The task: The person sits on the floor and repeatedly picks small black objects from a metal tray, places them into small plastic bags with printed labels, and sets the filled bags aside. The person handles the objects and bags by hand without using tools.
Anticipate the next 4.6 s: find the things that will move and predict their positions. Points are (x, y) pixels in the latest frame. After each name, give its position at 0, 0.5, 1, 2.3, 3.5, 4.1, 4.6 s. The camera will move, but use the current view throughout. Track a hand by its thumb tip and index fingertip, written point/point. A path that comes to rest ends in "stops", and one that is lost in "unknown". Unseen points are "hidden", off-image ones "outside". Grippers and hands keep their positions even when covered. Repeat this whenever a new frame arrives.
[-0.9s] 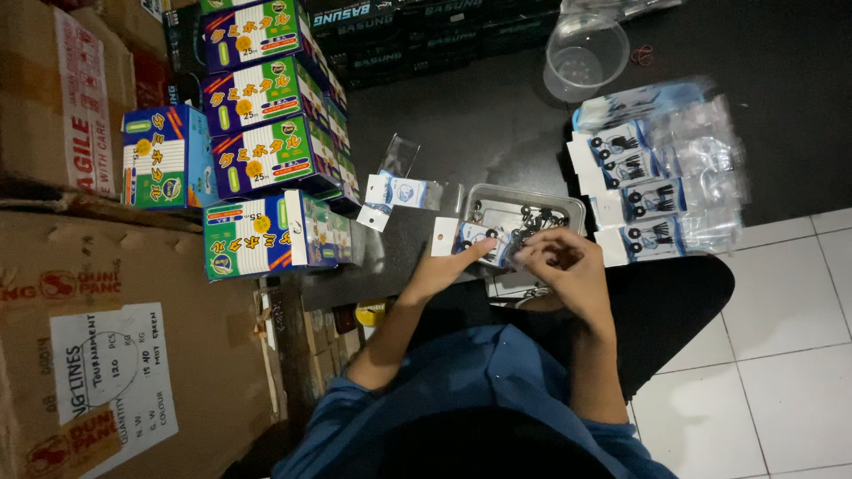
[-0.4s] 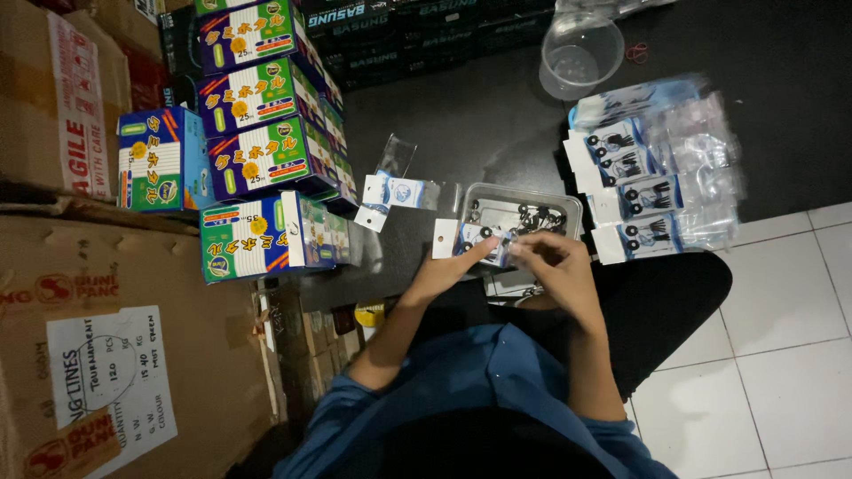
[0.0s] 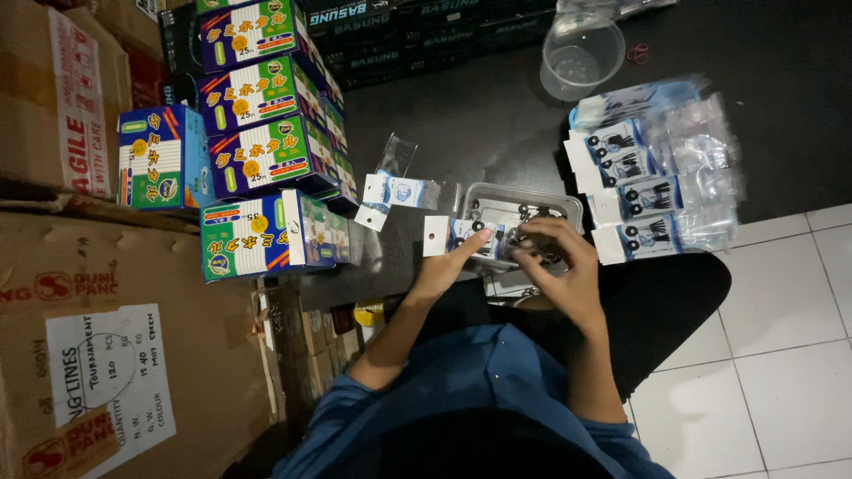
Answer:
labeled plastic bag of black parts: (479, 241) (472, 241) (482, 246) (480, 243) (480, 242) (537, 235) (660, 157)
left hand: (482, 261)/(470, 240) (478, 258)/(465, 233) (487, 250)/(472, 217) (495, 235)/(483, 245) (482, 240)/(475, 218) (538, 227)/(524, 254) (616, 179)/(610, 133)
right hand: (515, 251)/(521, 229) (531, 246)/(531, 246) (544, 248)/(530, 246) (547, 279)/(509, 234) (530, 285)/(503, 234) (560, 234)/(570, 229) (699, 162)/(732, 142)

